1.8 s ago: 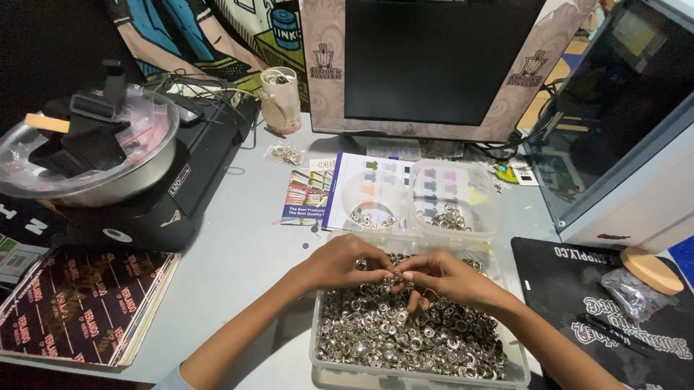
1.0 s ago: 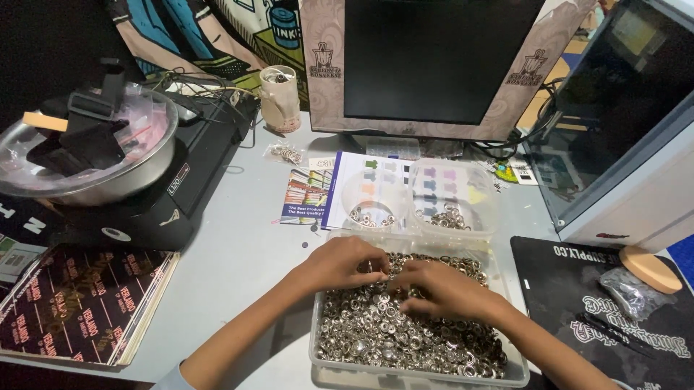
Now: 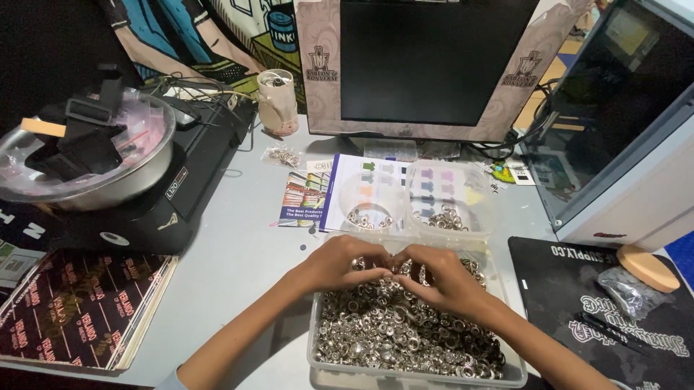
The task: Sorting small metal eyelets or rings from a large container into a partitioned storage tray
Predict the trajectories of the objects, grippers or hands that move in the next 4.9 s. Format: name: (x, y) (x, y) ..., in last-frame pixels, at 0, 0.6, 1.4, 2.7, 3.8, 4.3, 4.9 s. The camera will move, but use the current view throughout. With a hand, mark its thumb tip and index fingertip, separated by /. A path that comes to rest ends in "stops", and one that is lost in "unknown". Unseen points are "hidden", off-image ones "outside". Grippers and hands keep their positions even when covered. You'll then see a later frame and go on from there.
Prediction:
small silver metal eyelet: (391, 274) (459, 205) hidden hidden hidden hidden hidden
small silver metal eyelet: hidden hidden hidden hidden (382, 266) (437, 240) hidden
left hand: (387, 272)/(389, 268) (387, 278)/(388, 273) (400, 319)/(381, 274) (378, 293)/(386, 277) (381, 276)/(378, 267) (389, 291)/(390, 277) (386, 291)/(388, 280)
right hand: (398, 279)/(396, 271) (462, 217)/(460, 207) (442, 319)/(435, 295) (407, 295)/(394, 273) (388, 270)/(382, 256) (438, 240)/(434, 227) (404, 289)/(401, 275)

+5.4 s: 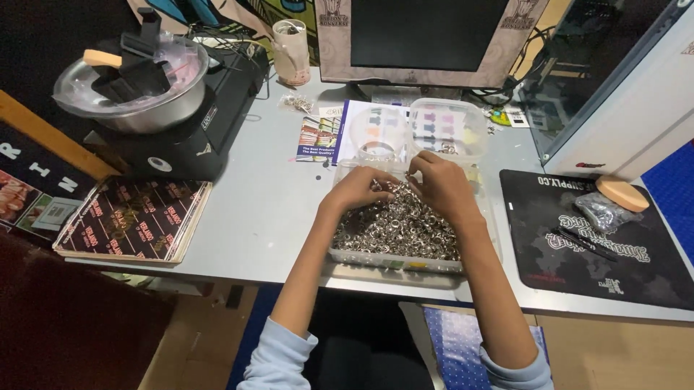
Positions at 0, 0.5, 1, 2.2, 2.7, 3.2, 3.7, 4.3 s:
small silver metal eyelet: (409, 177) (409, 175) (435, 151) hidden hidden hidden hidden hidden
left hand: (395, 199)/(399, 185) (392, 200)/(393, 195) (393, 197)/(394, 190) (389, 193)/(394, 185) (387, 209)/(397, 199) (395, 206)/(401, 194) (398, 194)/(403, 187) (399, 196)/(402, 189)
right hand: (411, 181)/(412, 175) (415, 183)/(406, 168) (435, 156)/(433, 148) (391, 249)/(381, 225) (420, 214)/(413, 209) (410, 196)/(403, 194) (416, 200)/(399, 191) (409, 193)/(398, 187)

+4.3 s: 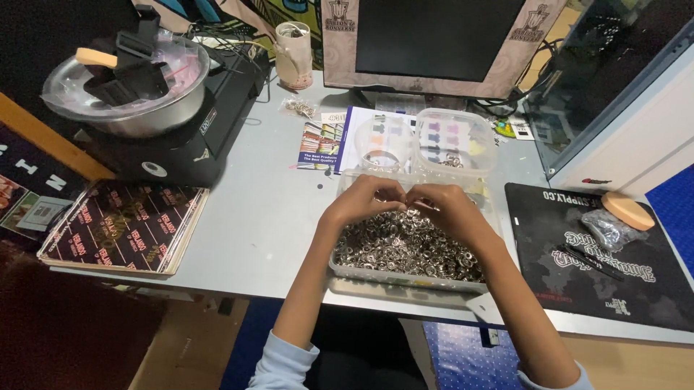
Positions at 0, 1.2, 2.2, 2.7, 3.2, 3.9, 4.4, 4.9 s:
small silver metal eyelet: (406, 204) (402, 183) hidden hidden hidden hidden hidden hidden
left hand: (405, 211)/(407, 203) (403, 188)/(403, 184) (382, 164)/(386, 153) (401, 183)/(405, 175) (403, 188)/(406, 181) (402, 192)/(405, 186) (402, 194)/(406, 187) (398, 216)/(403, 202)
right hand: (415, 208)/(403, 202) (424, 211)/(413, 204) (407, 220)/(399, 214) (410, 222)/(407, 214) (410, 223)/(404, 215) (422, 205)/(416, 202) (425, 210)/(417, 199) (424, 208)/(419, 207)

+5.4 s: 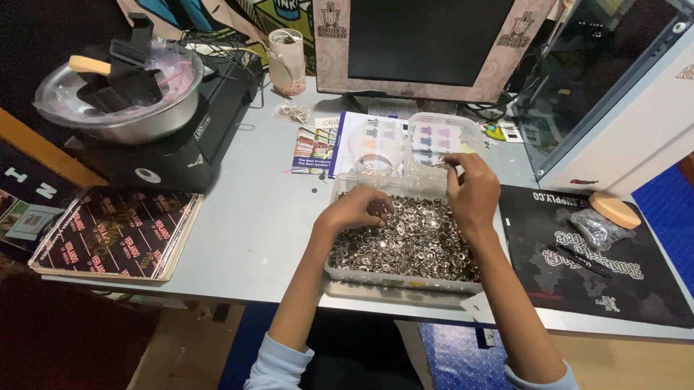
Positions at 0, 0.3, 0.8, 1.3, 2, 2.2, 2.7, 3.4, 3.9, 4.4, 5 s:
left hand: (382, 230)/(393, 215) (387, 220)/(395, 205) (388, 210)/(395, 199) (388, 214)/(394, 202) (385, 232)/(391, 219) (385, 236)/(391, 221) (380, 227)/(387, 218) (389, 212)/(392, 206) (386, 199)/(393, 199) (391, 207)/(396, 203) (401, 216)/(404, 201)
right hand: (449, 168)/(445, 161) (442, 173)/(445, 154) (405, 218)/(401, 210) (406, 219)/(400, 209) (431, 185)/(428, 180) (448, 174)/(448, 159) (432, 219)/(437, 217) (388, 248)/(391, 226) (415, 233)/(403, 223) (408, 249)/(405, 247) (420, 211)/(413, 203)

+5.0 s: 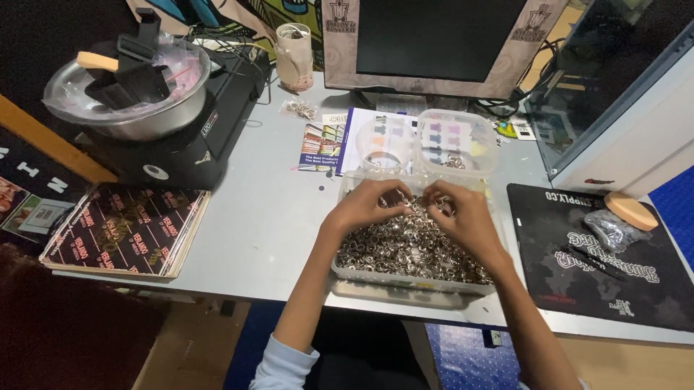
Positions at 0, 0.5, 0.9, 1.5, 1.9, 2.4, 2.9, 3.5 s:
small silver metal eyelet: (424, 202) (455, 176) hidden hidden hidden hidden hidden hidden
small silver metal eyelet: hidden hidden hidden (433, 209) (413, 210) (393, 168) hidden hidden
left hand: (410, 215)/(414, 200) (405, 216)/(408, 205) (407, 217)/(408, 206) (409, 216)/(413, 204) (410, 218)/(413, 204) (393, 177)/(395, 169) (376, 150)/(378, 139) (399, 188)/(401, 184)
right hand: (430, 211)/(422, 202) (458, 188)/(451, 176) (446, 232)/(442, 229) (431, 215)/(430, 202) (416, 215)/(419, 202) (444, 219)/(441, 211) (437, 234)/(424, 225) (447, 239)/(439, 236)

